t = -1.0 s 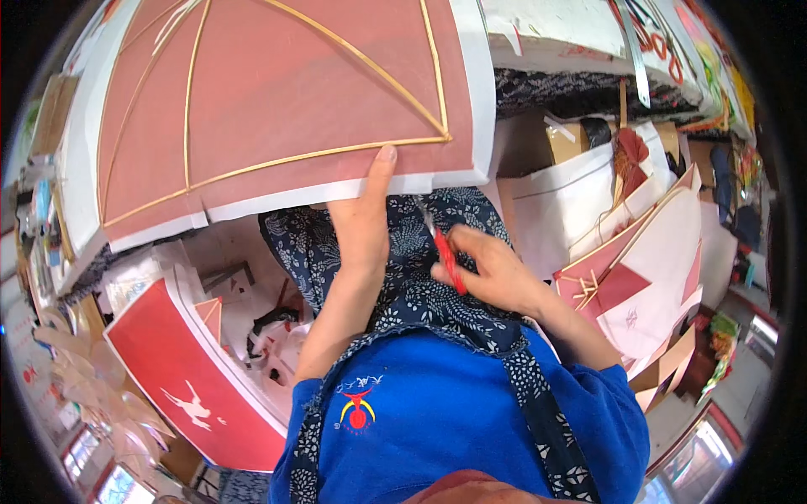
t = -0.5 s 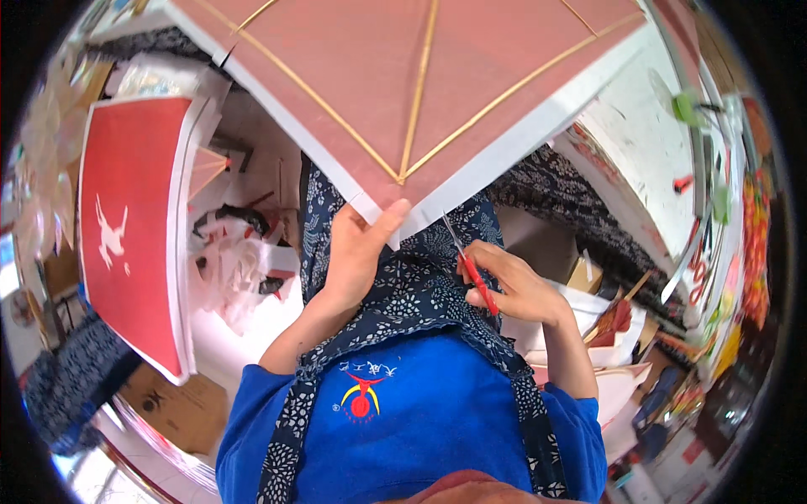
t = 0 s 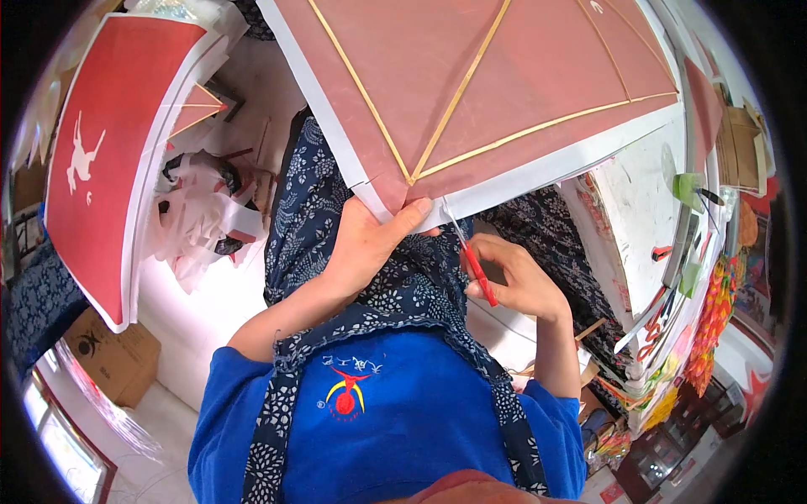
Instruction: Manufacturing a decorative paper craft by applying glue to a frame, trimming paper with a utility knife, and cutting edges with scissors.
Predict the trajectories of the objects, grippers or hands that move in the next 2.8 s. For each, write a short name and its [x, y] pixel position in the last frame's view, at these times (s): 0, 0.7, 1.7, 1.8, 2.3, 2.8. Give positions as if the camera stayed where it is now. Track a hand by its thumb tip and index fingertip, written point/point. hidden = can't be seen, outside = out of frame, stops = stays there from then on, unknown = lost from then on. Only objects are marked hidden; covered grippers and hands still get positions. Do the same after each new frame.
red-handled scissors: [469, 255] [464, 251] [461, 246] [461, 245] [466, 244] [514, 233]
left hand: [426, 202]/[431, 189] [425, 214]/[431, 203] [425, 211]/[429, 199] [425, 211]/[429, 198] [425, 219]/[424, 200] [378, 187]/[387, 166]

